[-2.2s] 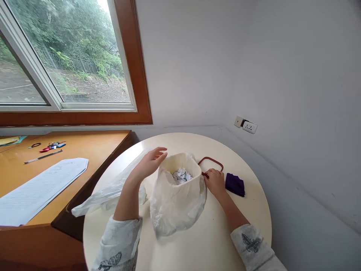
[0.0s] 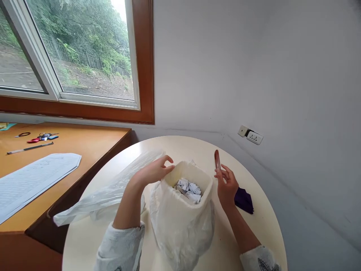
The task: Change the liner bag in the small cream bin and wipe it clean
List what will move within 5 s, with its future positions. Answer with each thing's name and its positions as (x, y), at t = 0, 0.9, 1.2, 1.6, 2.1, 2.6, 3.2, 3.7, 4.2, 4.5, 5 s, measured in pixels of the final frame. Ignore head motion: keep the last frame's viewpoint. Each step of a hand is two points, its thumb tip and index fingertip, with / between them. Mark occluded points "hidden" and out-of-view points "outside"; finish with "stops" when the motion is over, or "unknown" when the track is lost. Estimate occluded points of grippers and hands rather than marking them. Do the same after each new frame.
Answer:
small cream bin with white liner: (185, 207) (194, 188) stops
brown bin rim ring: (218, 166) (217, 146) (203, 151) (195, 157) (195, 156) (196, 161) (197, 165) stops
left hand: (175, 166)/(175, 165) (176, 156)/(174, 159) (180, 145)/(182, 149) (182, 149)/(178, 143) (179, 149)/(178, 141) (181, 152)/(176, 145) (181, 156)/(183, 154) (181, 159)/(185, 156) (182, 160)/(185, 157) (182, 164)/(186, 162) (184, 166)/(187, 162)
right hand: (219, 171)/(221, 165) (221, 145)/(218, 141) (203, 153)/(201, 152) (181, 171)/(177, 169) (213, 149)/(215, 137) (213, 158)/(210, 149) (215, 161)/(211, 164) (215, 163)/(213, 167) (215, 165)/(218, 169) (214, 164)/(217, 170) (215, 166)/(214, 171)

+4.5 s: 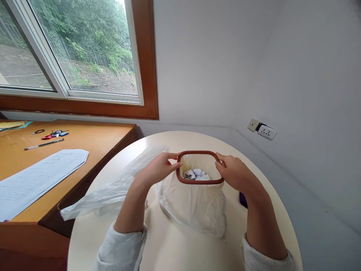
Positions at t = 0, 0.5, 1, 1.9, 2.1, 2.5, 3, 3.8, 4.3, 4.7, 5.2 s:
left hand: (183, 163)/(188, 160) (185, 165)/(190, 161) (185, 165)/(188, 161) (183, 162)/(187, 160) (183, 162)/(187, 160) (187, 171)/(190, 164) (189, 179)/(192, 155) (187, 181)/(188, 156) (187, 182)/(186, 157) (184, 175)/(184, 161) (181, 177)/(186, 178)
right hand: (219, 163)/(222, 170) (220, 165)/(219, 171) (220, 166)/(216, 167) (217, 165)/(212, 163) (217, 165)/(212, 161) (217, 165)/(212, 161) (217, 166)/(213, 164) (217, 165)/(212, 164) (217, 164)/(211, 162) (219, 165)/(214, 162) (218, 162)/(209, 158)

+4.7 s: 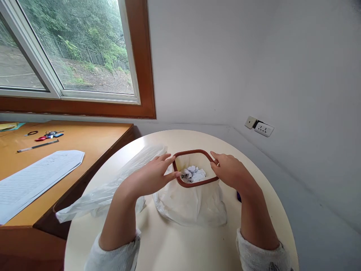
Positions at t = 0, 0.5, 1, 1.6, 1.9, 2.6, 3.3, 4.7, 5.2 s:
small cream bin with white liner: (192, 190) (190, 190) (185, 188) (182, 182) (181, 179) (180, 174) (179, 173) (179, 164) (178, 162)
brown bin rim ring: (195, 168) (194, 168) (191, 165) (189, 158) (187, 156) (184, 151) (183, 151) (179, 143) (178, 141)
left hand: (181, 174)/(181, 160) (178, 176)/(183, 176) (179, 174)/(184, 174) (181, 168)/(181, 167) (180, 165)/(179, 164) (176, 161)/(174, 160) (176, 162)/(176, 161) (179, 171)/(177, 153) (179, 170)/(176, 148)
right hand: (216, 163)/(211, 160) (214, 160)/(206, 156) (206, 165)/(196, 166) (199, 176)/(196, 184) (200, 177)/(189, 170) (196, 179)/(189, 163) (196, 178)/(188, 161) (191, 171)/(189, 152) (188, 170)/(189, 149)

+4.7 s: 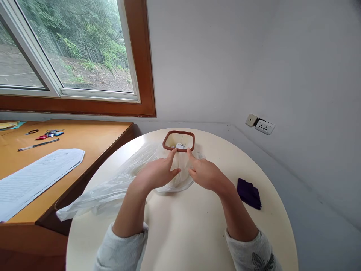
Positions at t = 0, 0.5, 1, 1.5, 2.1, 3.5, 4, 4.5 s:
folded purple cloth: (249, 193) (249, 193) (249, 193) (249, 193) (249, 193) (249, 193) (249, 193) (242, 199)
left hand: (179, 169)/(177, 150) (179, 168)/(176, 146) (180, 165)/(176, 145) (179, 165)/(176, 145) (180, 165)/(176, 145) (172, 152)/(173, 153) (169, 146)/(169, 149) (161, 144)/(160, 147)
right hand: (191, 169)/(189, 150) (189, 168)/(189, 147) (188, 167)/(189, 146) (188, 167)/(189, 146) (188, 167)/(190, 146) (203, 163)/(203, 167) (233, 168)/(231, 171) (256, 185)/(254, 188)

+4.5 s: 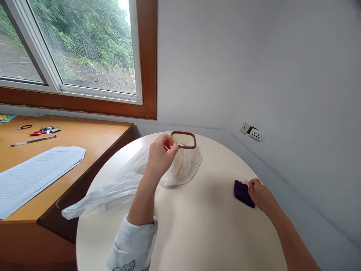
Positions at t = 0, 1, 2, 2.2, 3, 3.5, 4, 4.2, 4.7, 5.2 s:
folded purple cloth: (244, 193) (241, 193) (229, 192) (210, 193) (165, 192) stops
left hand: (175, 145)/(174, 147) (171, 145)/(167, 147) (171, 136)/(163, 145) (173, 137)/(165, 146) (174, 139)/(167, 147) (176, 140)/(169, 148) (177, 140)/(169, 148) (177, 141)/(170, 149) (178, 141)/(171, 148) (183, 143)/(176, 150)
right hand: (252, 186)/(250, 188) (247, 184)/(249, 193) (227, 195)/(226, 189) (209, 199)/(207, 192) (162, 205)/(162, 190) (172, 197)/(171, 197) (204, 199)/(203, 200) (213, 206)/(213, 207) (205, 215)/(203, 194) (210, 218)/(205, 197)

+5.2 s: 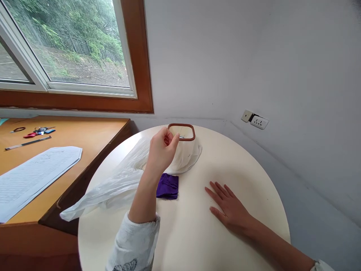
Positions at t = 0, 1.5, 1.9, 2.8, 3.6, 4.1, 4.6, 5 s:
left hand: (179, 135)/(172, 143) (211, 228)/(213, 200) unknown
right hand: (212, 209)/(206, 189) (221, 211)/(213, 192) (221, 212)/(213, 192) (234, 206)/(227, 207) (232, 206)/(226, 206) (232, 204)/(226, 205) (230, 204)/(224, 204) (221, 194)/(215, 193)

